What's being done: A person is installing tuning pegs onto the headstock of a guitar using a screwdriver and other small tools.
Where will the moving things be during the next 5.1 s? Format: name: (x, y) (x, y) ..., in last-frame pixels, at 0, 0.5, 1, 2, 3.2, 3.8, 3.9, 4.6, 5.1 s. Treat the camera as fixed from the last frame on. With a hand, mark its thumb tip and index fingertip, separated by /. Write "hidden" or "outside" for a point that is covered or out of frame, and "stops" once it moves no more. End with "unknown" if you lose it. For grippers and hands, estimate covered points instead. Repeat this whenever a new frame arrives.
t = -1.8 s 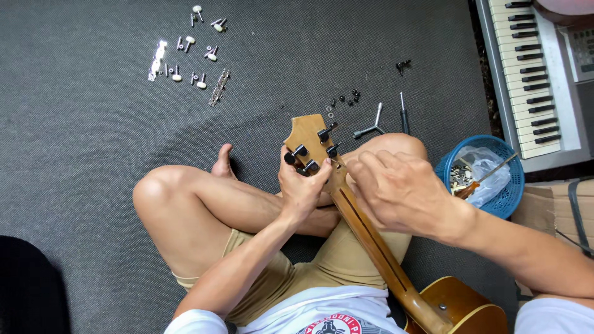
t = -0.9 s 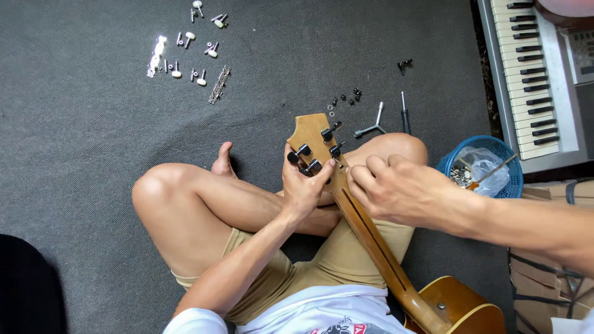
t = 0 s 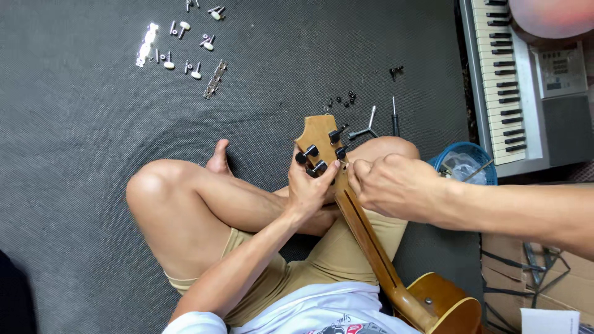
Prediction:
wooden acoustic guitar: (370, 241) (356, 236) (356, 234) (367, 235) (375, 214) (377, 236) (373, 235) (380, 240) (382, 238)
small red-handled screwdriver: (347, 164) (343, 164) (341, 164) (345, 162) (417, 63) (419, 89) (407, 115) (380, 149) (376, 152)
black tuning peg: (395, 71) (395, 71) (395, 71) (395, 71) (398, 72) (398, 108) (383, 137) (350, 165) (348, 165)
left hand: (340, 162)/(320, 146) (335, 163)/(320, 145) (333, 163)/(317, 147) (336, 164)/(318, 148) (297, 151)/(309, 138) (310, 158)/(309, 164) (316, 160)/(314, 161) (339, 165)/(327, 161) (357, 179)/(334, 163)
right hand: (375, 183)/(369, 177) (372, 184)/(361, 175) (362, 178)/(354, 168) (366, 179)/(355, 173) (401, 63)/(401, 70) (406, 103)/(402, 106) (397, 128)/(391, 128) (361, 158)/(360, 160) (358, 157)/(358, 156)

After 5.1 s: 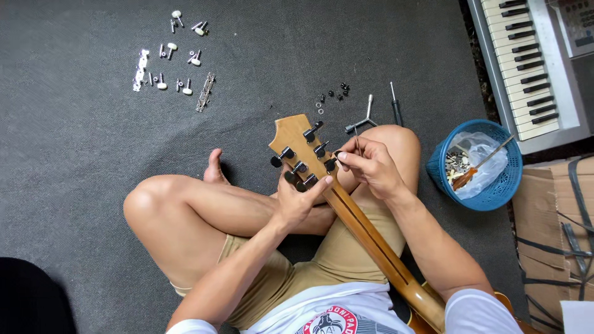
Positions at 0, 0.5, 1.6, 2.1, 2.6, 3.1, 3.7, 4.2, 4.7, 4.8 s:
wooden acoustic guitar: (368, 236) (370, 237) (366, 237) (366, 239) (365, 240) (365, 239) (366, 240) (366, 239) (358, 243) (358, 243)
small red-handled screwdriver: (358, 147) (351, 177) (345, 178) (337, 178) (334, 183) (339, 185) stops
left hand: (337, 177)/(314, 163) (337, 173)/(316, 163) (333, 174)/(315, 170) (331, 174)/(312, 169) (329, 176)/(313, 172) (328, 174)/(312, 172) (328, 175)/(312, 169) (329, 173)/(312, 167) (320, 164)/(314, 151) (322, 159)/(311, 150)
right hand: (339, 154)/(340, 153) (370, 186)/(354, 178) (361, 190)/(358, 191) (354, 188)/(340, 188) (349, 188)/(344, 187) (344, 193)/(360, 190) (354, 202)/(357, 196) (352, 198)/(360, 196) (357, 197)/(365, 196) (357, 194)/(364, 194)

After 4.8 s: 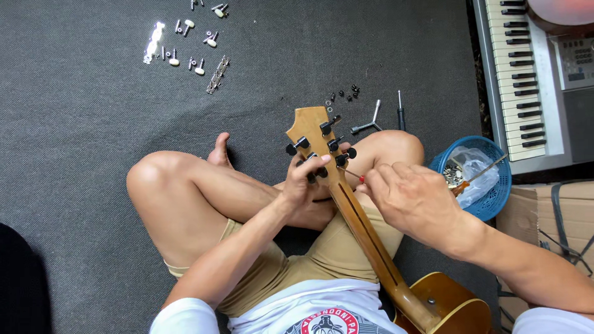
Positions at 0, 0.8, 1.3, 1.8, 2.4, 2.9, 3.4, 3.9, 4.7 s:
small red-handled screwdriver: (357, 176) (351, 176) (352, 174) (348, 176) (351, 178) (345, 180) (345, 180) (344, 173) (342, 173)
left hand: (342, 150)/(329, 142) (369, 138)/(372, 131) (357, 164)/(351, 149) (352, 165)/(350, 145) (345, 156)/(349, 151) (342, 158)/(348, 151) (352, 155)/(351, 148) (342, 145)/(353, 141) (338, 171)/(324, 165)
right hand: (372, 188)/(378, 189) (373, 195)/(368, 189) (380, 188)/(375, 187) (367, 191)/(369, 188) (372, 195)/(372, 190) (365, 198)/(364, 195) (360, 195)/(360, 189) (369, 193)/(359, 181) (371, 195)/(359, 182)

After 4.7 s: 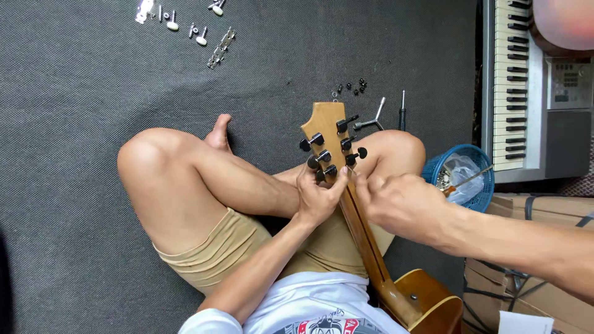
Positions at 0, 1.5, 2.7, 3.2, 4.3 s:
left hand: (347, 169)/(333, 161) (349, 167)/(338, 171) (347, 167)/(338, 172) (346, 165)/(337, 173) (358, 161)/(344, 168)
right hand: (382, 198)/(371, 183) (381, 192)/(367, 181) (377, 192)/(360, 173) (377, 195)/(362, 174) (383, 191)/(367, 176)

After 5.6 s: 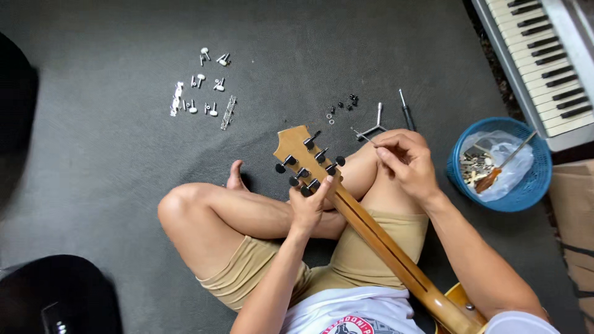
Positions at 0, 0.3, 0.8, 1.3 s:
wooden acoustic guitar: (381, 241) (383, 241) (377, 238) (374, 231)
small red-handled screwdriver: (368, 140) (398, 110) (408, 80) (409, 80)
left hand: (334, 174)/(324, 175) (334, 175)/(323, 172) (330, 186)/(318, 180) (288, 188)/(289, 183)
right hand: (381, 149)/(376, 144) (394, 122)/(393, 120) (410, 90)/(412, 86) (412, 90)/(414, 87)

